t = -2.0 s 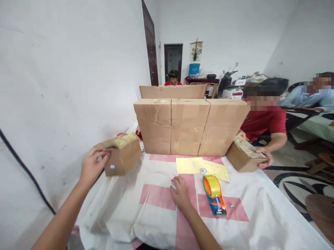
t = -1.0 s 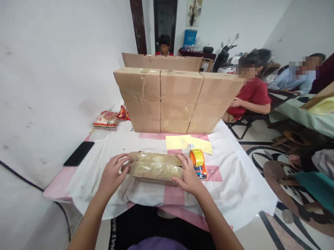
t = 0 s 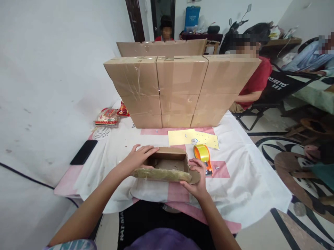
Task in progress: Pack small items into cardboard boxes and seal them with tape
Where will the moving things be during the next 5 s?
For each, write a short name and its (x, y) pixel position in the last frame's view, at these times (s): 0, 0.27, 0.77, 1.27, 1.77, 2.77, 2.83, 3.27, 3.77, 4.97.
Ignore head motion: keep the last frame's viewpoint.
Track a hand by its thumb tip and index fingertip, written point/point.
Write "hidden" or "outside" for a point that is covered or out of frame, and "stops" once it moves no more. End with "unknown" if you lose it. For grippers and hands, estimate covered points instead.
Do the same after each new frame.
taped cardboard box: (164, 165) (165, 164) (156, 167) (159, 166) (163, 173) (160, 172) (160, 176) (162, 173) (160, 170) (161, 161)
clear and red snack bag: (107, 117) (107, 117) (107, 117) (107, 117) (107, 117) (131, 143) (147, 151) (162, 166) (168, 166) (160, 157)
left hand: (155, 166)/(159, 149) (148, 160)/(154, 150) (151, 191)/(158, 179) (148, 186)/(151, 178) (107, 122)/(107, 122) (109, 158)/(105, 153) (122, 161)/(119, 156) (146, 171)/(147, 145) (175, 184)/(178, 159) (143, 163)/(135, 150)
right hand: (181, 181)/(191, 169) (194, 177)/(192, 168) (186, 178)/(176, 168) (192, 178)/(189, 163) (189, 180)/(189, 183) (193, 177)/(190, 178) (194, 178)/(190, 178) (194, 179)/(190, 178) (193, 179)/(190, 177) (185, 147)/(186, 137)

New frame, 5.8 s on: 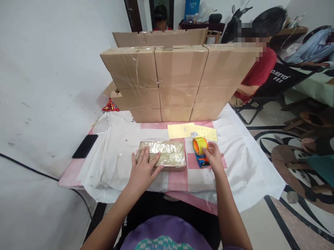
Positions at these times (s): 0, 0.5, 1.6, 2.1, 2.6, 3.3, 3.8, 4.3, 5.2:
orange tape dispenser with yellow tape: (201, 151) (200, 155) (221, 166) (213, 166) (268, 247) (210, 161) (212, 158) stops
left hand: (161, 165)/(160, 152) (161, 164)/(164, 153) (208, 205)/(205, 210) (201, 206)/(199, 213) (162, 188)/(166, 187) (169, 195)/(174, 185) (169, 188)/(173, 175) (150, 177)/(153, 175) (153, 171)/(155, 162)
right hand: (204, 147)/(208, 143) (199, 155)/(198, 152) (241, 178)/(227, 181) (243, 172)/(226, 169) (299, 249)/(279, 247) (214, 166)/(211, 161) (175, 173)/(175, 176) (153, 148)/(158, 151) (162, 137)/(166, 129)

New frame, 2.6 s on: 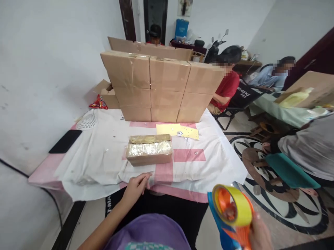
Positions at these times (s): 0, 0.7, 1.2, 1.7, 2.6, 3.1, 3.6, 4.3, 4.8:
taped cardboard box: (150, 150) (150, 150) (150, 150) (150, 150) (150, 149) (153, 153) (153, 153) (225, 132) (214, 123)
orange tape dispenser with yellow tape: (231, 214) (191, 153) stops
left hand: (149, 176)/(152, 177) (156, 180)/(160, 173) (155, 171)/(159, 164) (138, 165)/(141, 165) (141, 161)/(144, 153) (140, 159)/(142, 153) (140, 166)/(144, 155) (169, 169)/(173, 163) (168, 169)/(173, 164)
right hand: (246, 204)/(236, 209) (193, 154)/(191, 152) (162, 156)/(162, 159) (144, 135)/(148, 138) (151, 132)/(155, 126) (168, 164)/(175, 143) (164, 170)/(177, 148) (221, 140)/(241, 140) (210, 128)/(228, 129)

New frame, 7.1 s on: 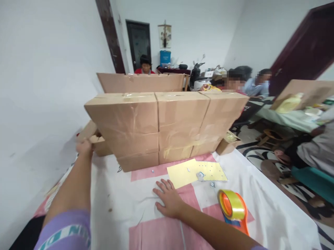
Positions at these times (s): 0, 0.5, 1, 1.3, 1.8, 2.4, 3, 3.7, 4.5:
taped cardboard box: hidden (62, 176) outside outside outside outside (168, 235) (171, 229) (178, 241)
red snack packet: (88, 155) (88, 155) (88, 155) (88, 155) (98, 165) (150, 199) (149, 217) outside outside
right hand: (156, 205)/(153, 190) (158, 204)/(156, 192) outside/(175, 215) outside/(205, 233) (217, 249)/(217, 234) outside (179, 222)/(180, 237) (189, 211)/(178, 206) (208, 214)/(196, 213)

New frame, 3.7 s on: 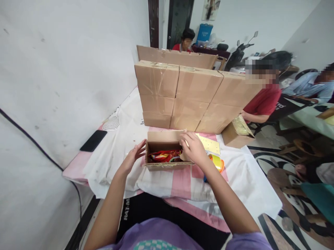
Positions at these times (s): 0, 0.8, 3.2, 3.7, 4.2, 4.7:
orange tape dispenser with yellow tape: (216, 165) (216, 165) (227, 181) (211, 165) stops
taped cardboard box: (167, 152) (169, 158) (173, 156) stops
left hand: (140, 145)/(147, 141) (141, 172)/(152, 149) (165, 164)/(169, 163) (179, 180)/(183, 172) (169, 175)/(167, 163) (174, 166)/(174, 155)
right hand: (180, 143)/(175, 141) (192, 151)/(185, 150) (236, 172)/(230, 181) (194, 171)/(194, 167) (182, 146)/(183, 149) (175, 145)/(176, 145)

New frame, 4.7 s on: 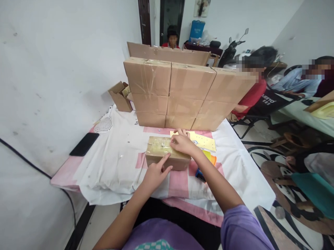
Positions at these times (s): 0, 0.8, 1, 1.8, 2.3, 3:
taped cardboard box: (167, 153) (167, 153) (208, 148) (245, 139) (229, 121) (230, 124)
left hand: (170, 166)/(170, 154) (163, 164)/(166, 158) (155, 167)/(158, 159) (158, 173)/(160, 169) (155, 173)/(156, 171) unknown
right hand: (171, 144)/(172, 144) (179, 172)/(184, 147) (217, 165)/(219, 150) (244, 145)/(264, 144) (226, 116)/(237, 109) (143, 145)/(142, 138)

